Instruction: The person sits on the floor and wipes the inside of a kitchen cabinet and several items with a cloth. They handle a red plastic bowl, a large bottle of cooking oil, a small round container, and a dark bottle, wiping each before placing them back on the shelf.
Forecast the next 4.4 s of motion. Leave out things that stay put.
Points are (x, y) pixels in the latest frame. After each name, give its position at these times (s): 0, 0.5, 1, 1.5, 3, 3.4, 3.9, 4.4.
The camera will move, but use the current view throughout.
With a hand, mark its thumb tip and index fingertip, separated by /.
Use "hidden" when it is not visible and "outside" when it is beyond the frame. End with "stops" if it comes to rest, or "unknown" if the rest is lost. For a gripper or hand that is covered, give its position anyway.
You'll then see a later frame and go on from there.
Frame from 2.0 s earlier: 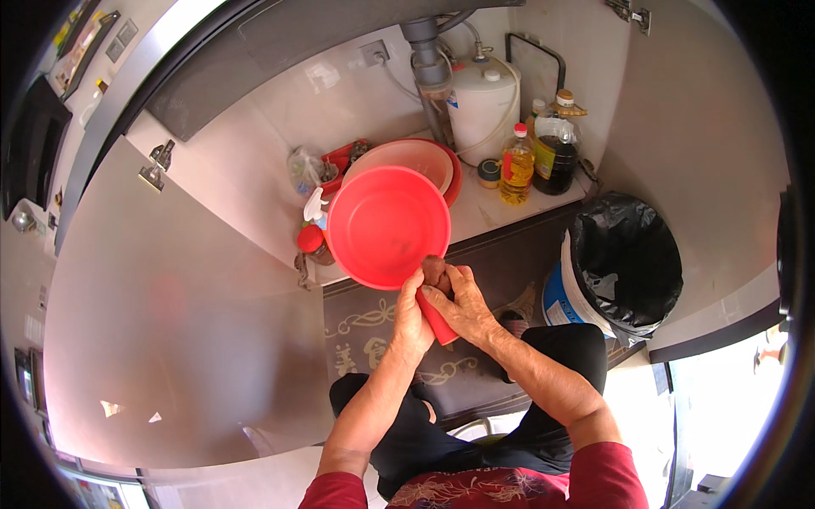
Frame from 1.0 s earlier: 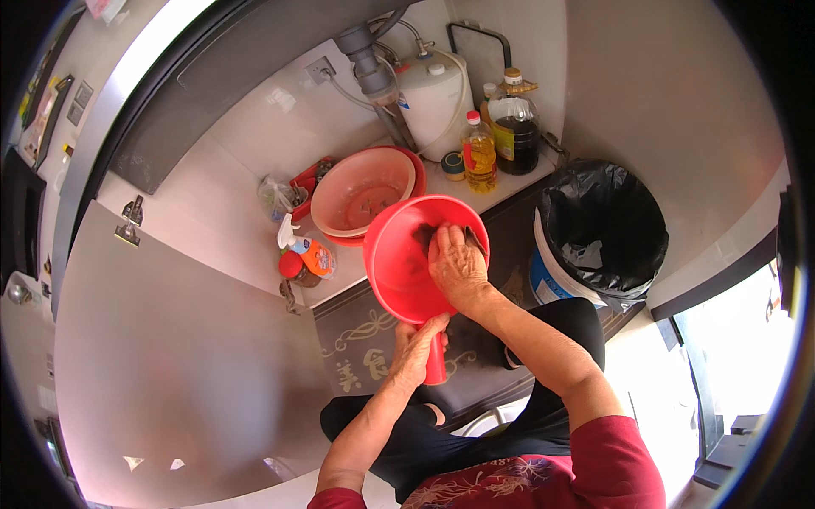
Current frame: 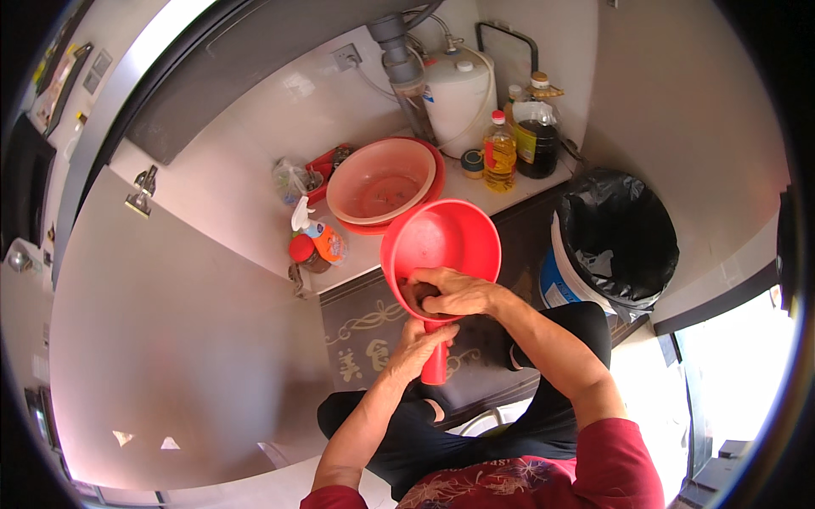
red plastic water scoop with handle: (441, 260) (449, 249) (455, 278) (451, 269) (377, 244) (395, 253) (416, 249) (378, 225)
brown cleaning cloth: (422, 296) (432, 276) (477, 213) (441, 279) (436, 275) (410, 315) (429, 300) (662, 299)
left hand: (455, 331)/(452, 318) (440, 319)/(422, 295) (428, 330)/(389, 290) (427, 338)/(414, 315) (402, 276)/(431, 262) (410, 285)/(424, 278) (427, 262)/(445, 262) (426, 252)/(414, 252)
right hand: (429, 305)/(412, 292) (416, 309)/(399, 290) (488, 220)/(473, 208) (424, 305)/(412, 290) (424, 294)/(427, 286) (430, 350)/(421, 327) (452, 319)/(442, 300) (676, 285)/(669, 292)

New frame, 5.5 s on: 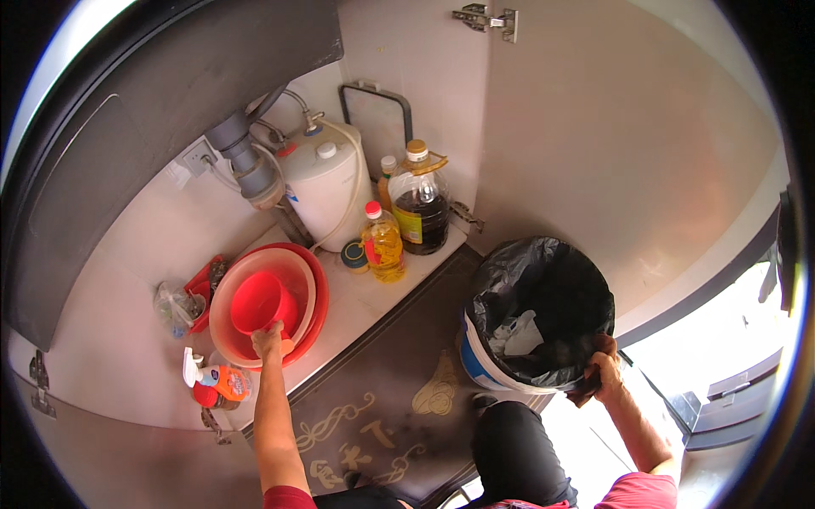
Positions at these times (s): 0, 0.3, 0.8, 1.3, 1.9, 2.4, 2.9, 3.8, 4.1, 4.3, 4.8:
brown cleaning cloth: (590, 378) (641, 415) (659, 491) (694, 467) (579, 365) (524, 338) (511, 349) (492, 357) (478, 349) (444, 333) (462, 393)
blue and white bucket with black trash bag: (537, 316) (596, 349) (650, 430) (648, 427) (662, 428) stops
yellow cooking oil bottle with red cap: (382, 246) (382, 246) (382, 246) (382, 246) (382, 246) (382, 246) (388, 243) (467, 387) (477, 420) (485, 412) (407, 402)
left hand: (281, 321)/(267, 331) (280, 317)/(249, 324) (311, 319)/(286, 316) (381, 332)/(358, 323) (411, 340)/(399, 336) (367, 283)/(348, 275) (389, 244)/(381, 238) (449, 381)/(427, 382) (459, 432)/(428, 433) (457, 428)/(424, 431) (398, 422)/(373, 402)
right hand: (596, 360)/(594, 341) (649, 394)/(650, 378) (674, 473)/(682, 456) (691, 465)/(694, 455) (592, 348)/(556, 322) (532, 331)/(517, 325) (521, 349)/(514, 339) (481, 372)/(493, 343) (478, 333)/(456, 333) (449, 332)/(431, 326) (443, 442)/(461, 396)

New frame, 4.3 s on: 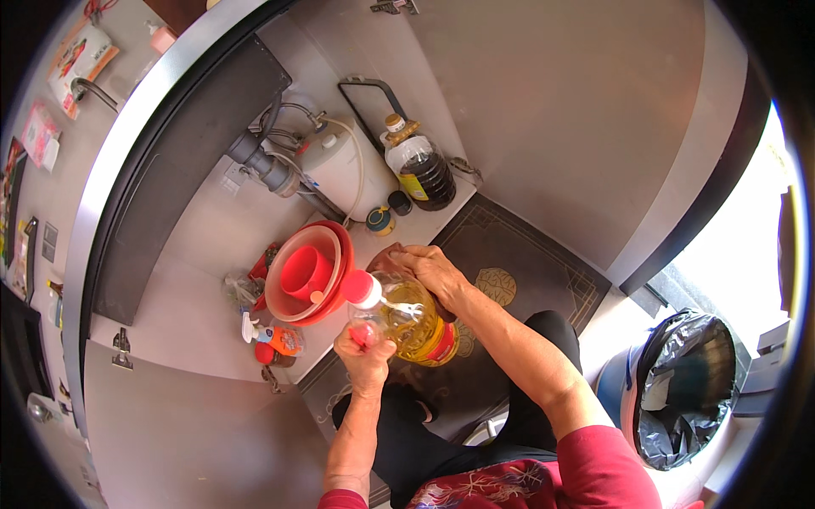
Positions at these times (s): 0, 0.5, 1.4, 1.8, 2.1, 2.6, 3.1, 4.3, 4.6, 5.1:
brown cleaning cloth: (395, 263) (394, 306) (399, 312) (390, 343) (405, 387) (410, 281) (373, 306) (408, 305) (377, 317) (387, 333)
yellow cooking oil bottle with red cap: (405, 319) (336, 304) (405, 340) (422, 363) (440, 387) (390, 332) (352, 307) (378, 334) (378, 357) (368, 368)
left hand: (393, 336)/(371, 339) (342, 325)/(333, 314) (441, 358)/(417, 343) (440, 386)/(425, 344) (448, 405)/(443, 359) (410, 340)/(387, 352) (326, 333)/(352, 296) (324, 361)/(342, 348) (317, 353)/(346, 341) (315, 353)/(350, 339)
right hand: (395, 261)/(387, 259) (384, 349)/(390, 306) (414, 305)/(405, 294) (416, 335)/(397, 340) (442, 386)/(440, 391) (417, 263)/(401, 265) (381, 341)/(367, 329) (372, 307)/(364, 297) (362, 303)/(353, 313) (367, 319)/(351, 315)

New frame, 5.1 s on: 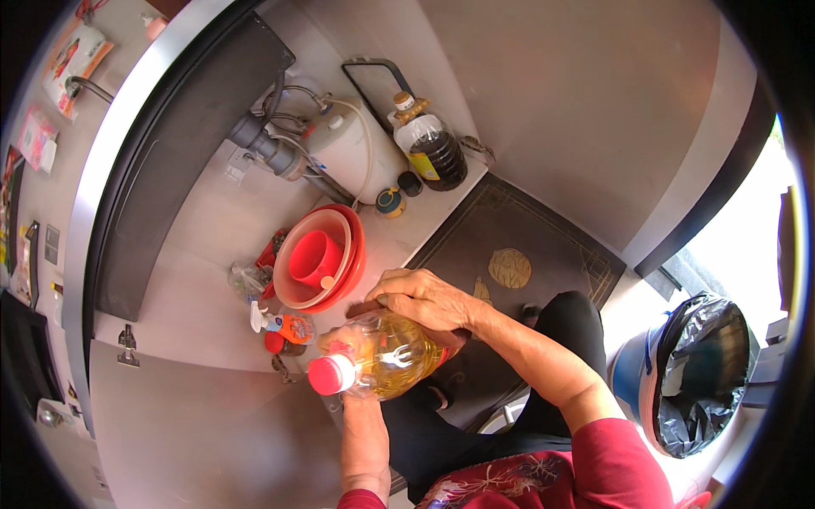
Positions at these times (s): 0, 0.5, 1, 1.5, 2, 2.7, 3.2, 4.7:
brown cleaning cloth: (407, 318) (443, 313) (443, 350) (432, 302) (367, 269) (434, 270) (465, 284) (465, 322)
yellow cooking oil bottle with red cap: (387, 356) (368, 321) (373, 311) (380, 306) (400, 322) (408, 300) (422, 300) (392, 275)
left hand: (330, 342)/(366, 325) (287, 328)/(316, 291) (298, 320)/(311, 289) (325, 311)/(356, 316) (341, 317)/(359, 332) (408, 317)/(411, 312) (374, 316)/(357, 292) (422, 339)/(368, 283)
right hand: (386, 303)/(368, 300) (433, 293)/(423, 291) (455, 316)/(451, 312) (432, 312)/(431, 292) (380, 258)/(373, 271) (415, 312)/(431, 235) (435, 305)/(447, 219) (439, 345)/(430, 328)

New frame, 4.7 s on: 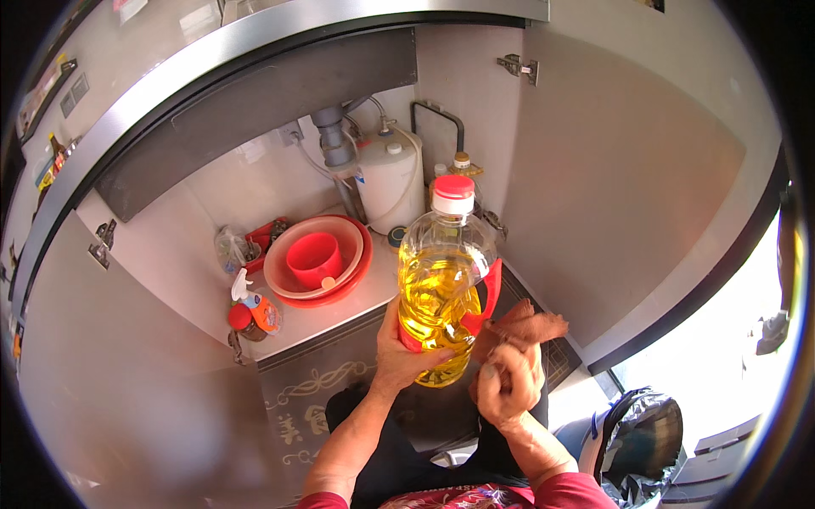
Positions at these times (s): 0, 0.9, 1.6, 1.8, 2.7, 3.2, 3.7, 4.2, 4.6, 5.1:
brown cleaning cloth: (516, 333) (458, 297) (444, 346) (406, 403) (454, 300) (427, 389) (472, 329) (532, 281) (556, 297) (521, 308)
yellow cooking oil bottle with red cap: (446, 290) (374, 273) (368, 281) (369, 273) (393, 292) (384, 281) (400, 290) (457, 323) (485, 359) (478, 327)
left hand: (453, 349)/(419, 290) (410, 329)/(377, 287) (399, 331)/(368, 281) (401, 317)/(365, 282) (416, 349)/(388, 294) (415, 330)/(380, 287) (428, 349)/(399, 295) (461, 381)/(448, 319) (453, 413)/(472, 351) (471, 364)/(455, 340)
right hand: (483, 351)/(492, 331) (425, 336)/(446, 306) (450, 305)/(439, 308) (424, 360)/(406, 366) (466, 286)/(444, 293) (456, 346)/(429, 338) (476, 296)/(454, 297) (530, 253)/(494, 237) (529, 349)/(503, 295) (478, 307)/(489, 270)

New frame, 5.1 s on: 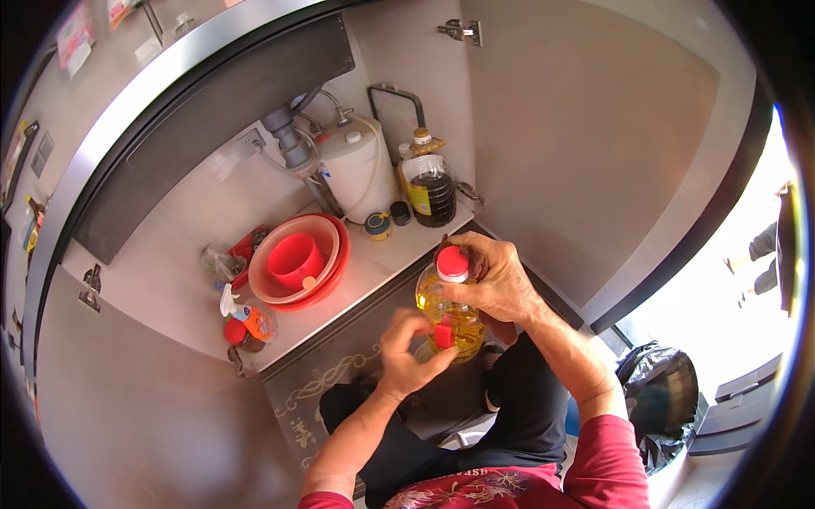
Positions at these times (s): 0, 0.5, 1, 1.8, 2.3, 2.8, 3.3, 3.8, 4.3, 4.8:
brown cleaning cloth: (486, 282) (445, 291) (457, 333) (425, 377) (418, 368) (438, 330) (459, 331) (475, 318) (487, 324) (486, 302)
yellow cooking oil bottle with red cap: (450, 307) (416, 309) (418, 316) (376, 344) (377, 320) (371, 311) stops
small round container with teal and yellow lid: (377, 225) (377, 225) (377, 225) (377, 225) (377, 225) (377, 225) (377, 225) (377, 225) (373, 226) (423, 252)
left hand: (448, 347)/(427, 324) (438, 313)/(419, 301) (420, 315)/(403, 315) (385, 342)/(372, 340) (375, 334)/(365, 329) (366, 329)/(361, 323) (373, 307)/(346, 286) (393, 239)/(362, 245) (384, 232)/(359, 233) (429, 260)/(404, 262)
right hand: (437, 288)/(447, 247) (424, 279)/(421, 260) (446, 276)/(436, 290) (423, 374)/(415, 360) (431, 385)/(423, 357) (446, 339)/(444, 315) (458, 339)/(462, 316) (476, 320)/(480, 314) (486, 331)/(495, 323) (490, 303)/(498, 295)

